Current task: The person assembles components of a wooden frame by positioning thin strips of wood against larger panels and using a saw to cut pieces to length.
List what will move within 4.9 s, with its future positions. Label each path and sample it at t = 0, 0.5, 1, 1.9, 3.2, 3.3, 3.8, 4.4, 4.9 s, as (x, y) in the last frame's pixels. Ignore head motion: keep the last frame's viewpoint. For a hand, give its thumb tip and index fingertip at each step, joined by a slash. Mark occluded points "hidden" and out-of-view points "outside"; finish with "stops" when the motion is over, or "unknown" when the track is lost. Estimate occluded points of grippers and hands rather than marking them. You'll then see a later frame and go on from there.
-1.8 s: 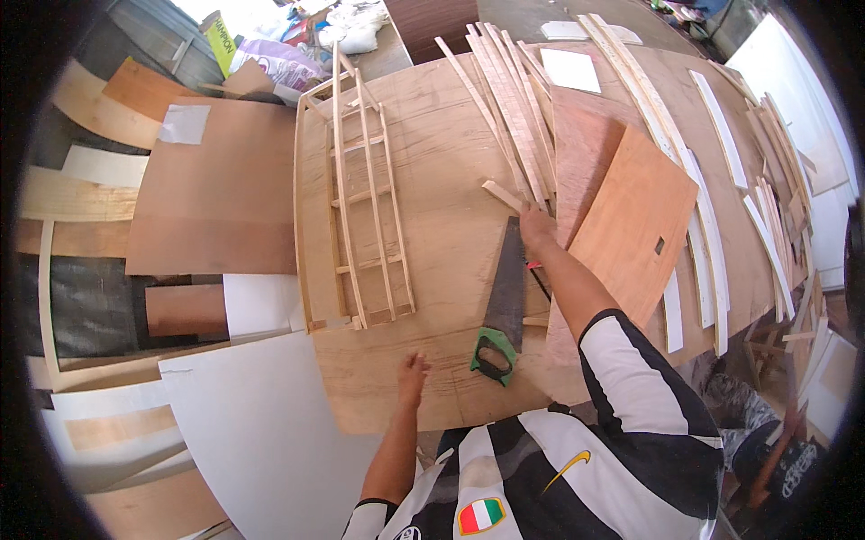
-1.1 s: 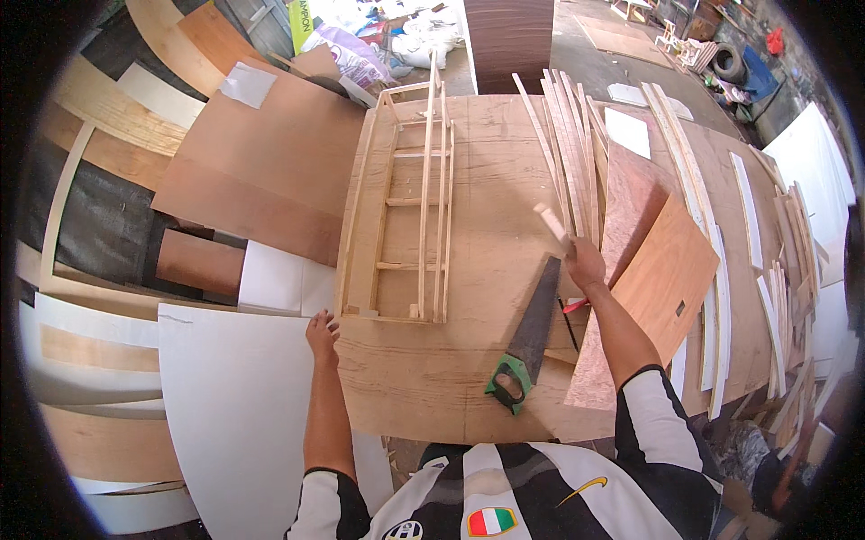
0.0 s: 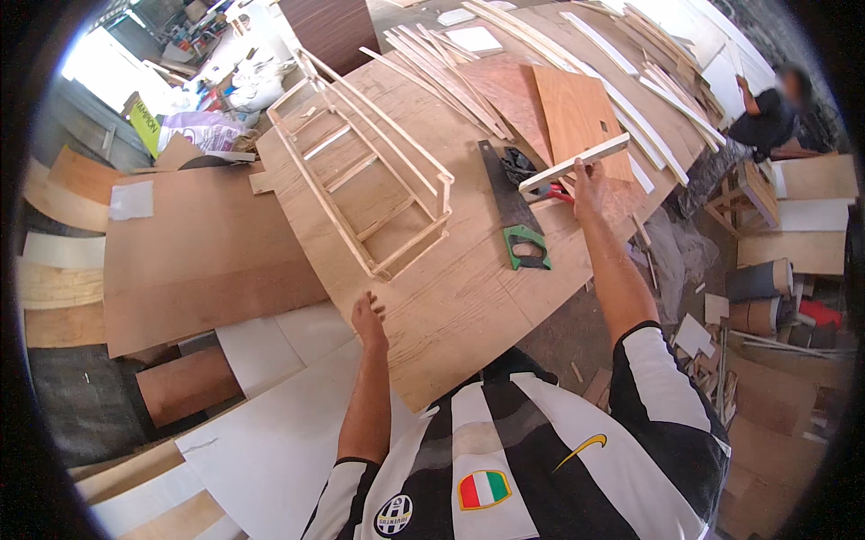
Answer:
short wooden strip with white face: (574, 162) (584, 223) (558, 234) (436, 269) (414, 229) stops
left hand: (366, 291)/(375, 292) (481, 291)/(481, 296) (525, 285)/(526, 284) (382, 310)/(392, 308) (370, 268)/(374, 272) stops
right hand: (580, 161)/(581, 158) (598, 209)/(591, 208) (573, 203)/(560, 203) (440, 242)/(450, 243) (436, 204)/(450, 201) (437, 203)/(451, 200) (449, 193)/(473, 180) (447, 188)/(468, 174) (448, 188)/(468, 171)

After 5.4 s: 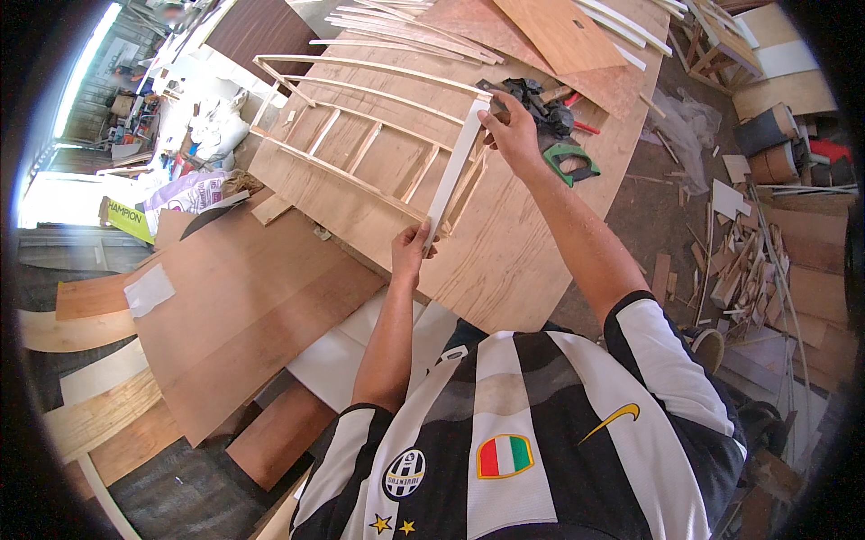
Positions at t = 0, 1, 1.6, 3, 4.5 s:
short wooden strip with white face: (454, 170) (453, 168) (454, 168) (454, 168) (525, 220)
left hand: (426, 222)/(432, 232) (425, 221)/(433, 231) (425, 221)/(432, 231) (424, 221)/(432, 231) (532, 230)/(518, 215)
right hand: (480, 113)/(490, 95) (478, 117)/(489, 98) (480, 115)/(490, 96) (479, 115)/(488, 95) (583, 208)/(577, 212)

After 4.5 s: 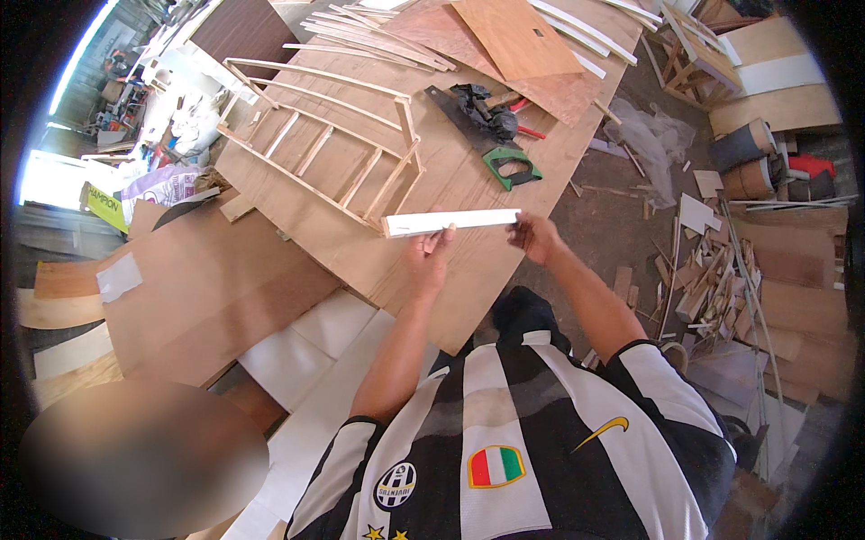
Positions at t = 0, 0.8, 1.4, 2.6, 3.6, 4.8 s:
short wooden strip with white face: (450, 221) (490, 254) (488, 261) (496, 249) stops
hand saw with green handle: (480, 138) (493, 138) (598, 182) (550, 276) (548, 264) (560, 238)
left hand: (447, 229)/(436, 215) (506, 250)/(490, 241) (505, 271)/(506, 256) (530, 236)/(528, 213) (522, 234)/(526, 216) (521, 236)/(525, 217)
right hand: (518, 213)/(512, 216) (510, 194)/(502, 180) (580, 236)/(587, 236) (507, 322)/(514, 326) (503, 315)/(510, 321) (516, 291)/(524, 297)

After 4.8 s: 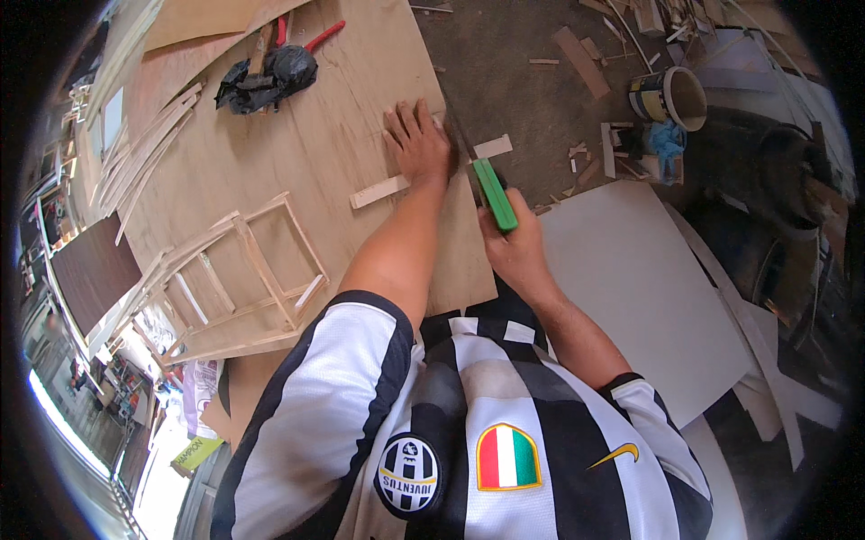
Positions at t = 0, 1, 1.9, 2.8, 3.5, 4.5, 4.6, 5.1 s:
short wooden strip with white face: (430, 173) (429, 173) (432, 174) (433, 174) (416, 183) (397, 236) (393, 244) (380, 259)
hand saw with green handle: (473, 159) (486, 169) (483, 168) (484, 160) (528, 165) (390, 118) (385, 118) (383, 137)
left hand: (435, 129)/(417, 107) (433, 128)/(415, 106) (435, 128)/(416, 103) (433, 129)/(416, 105) (439, 127)/(417, 106) (428, 240)/(424, 233) (420, 251)/(418, 243) (398, 286)/(399, 276)
right hand: (489, 227)/(502, 222) (494, 230)/(507, 228) (496, 227)/(501, 222) (497, 215)/(505, 213) (536, 222)/(546, 226) (455, 177)/(439, 167) (443, 184)/(428, 173) (412, 218)/(409, 215)

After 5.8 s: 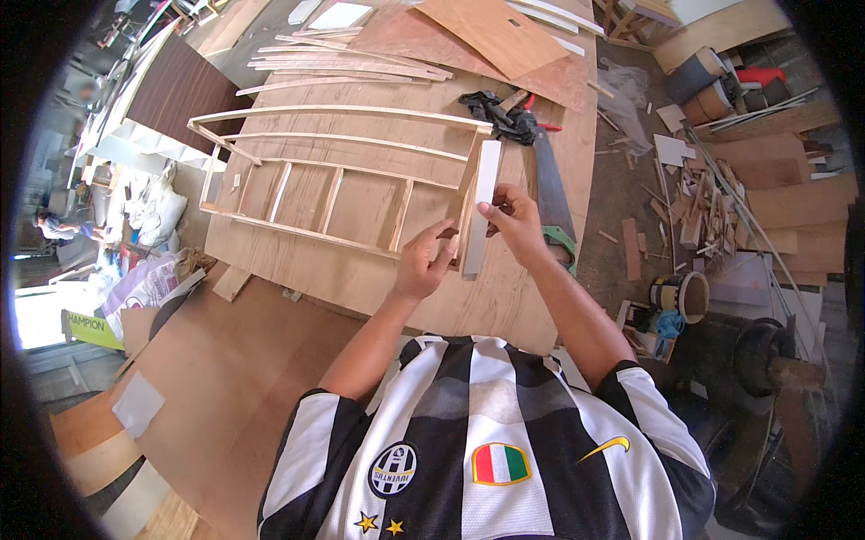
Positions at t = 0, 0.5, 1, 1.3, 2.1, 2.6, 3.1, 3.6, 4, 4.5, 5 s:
short wooden strip with white face: (480, 209) (472, 200) (468, 201) (468, 197) (465, 196) (465, 194) (524, 256) (516, 261) (553, 256) (562, 244) (560, 245)
hand saw with green handle: (553, 205) (553, 205) (553, 205) (553, 205) (553, 205) (553, 205) (553, 205) (544, 206) (604, 228) (616, 241) (617, 240)
left hand: (458, 243)/(451, 223) (463, 239)/(458, 229) (462, 248)/(458, 234) (458, 251)/(453, 240) (454, 244)/(450, 241) (456, 244)/(450, 239) (510, 217)/(525, 235) (520, 242)/(514, 251) (560, 238)/(552, 239) (566, 231)/(559, 225) (571, 216)/(563, 216)
right hand: (482, 204)/(483, 194) (474, 195)/(478, 187) (468, 197)/(472, 188) (466, 196)/(473, 189) (466, 192)/(471, 187) (465, 197)/(471, 193) (536, 261)/(538, 253) (536, 277)/(539, 256) (606, 270)/(610, 268) (616, 278)/(620, 275) (614, 279)/(620, 276)

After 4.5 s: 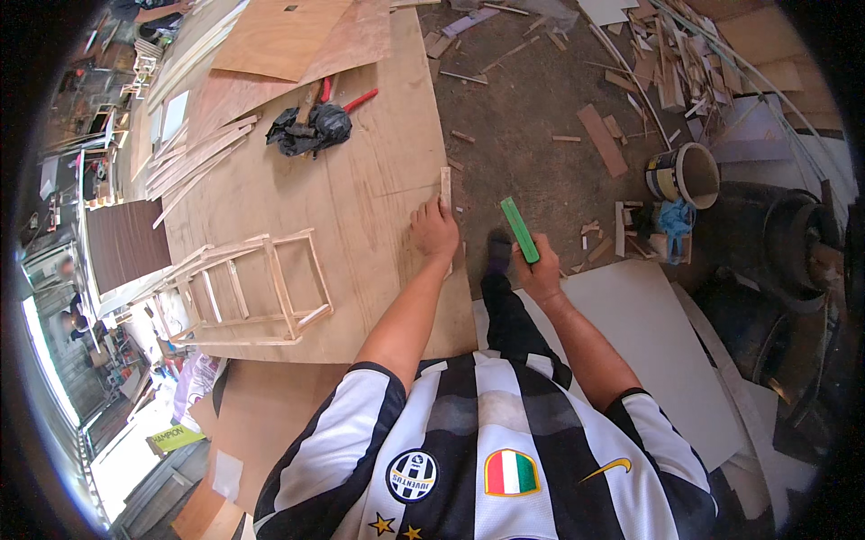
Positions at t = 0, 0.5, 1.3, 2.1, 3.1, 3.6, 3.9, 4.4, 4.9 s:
hand saw with green handle: (500, 196) (487, 204) (477, 226) (474, 234) (471, 227) (468, 222) (468, 224) (464, 204) (461, 194)
left hand: (444, 203)/(436, 198) (444, 182)/(440, 183) (452, 177)/(447, 177) (452, 182)/(450, 179) (454, 183)/(453, 178) stops
right hand: (515, 247)/(525, 239) (500, 260)/(510, 250) (483, 285)/(493, 275) (477, 293)/(489, 285) (479, 281)/(487, 277) (475, 273)/(484, 275) (473, 277)/(485, 276) (470, 261)/(479, 260) (466, 242)/(478, 238)

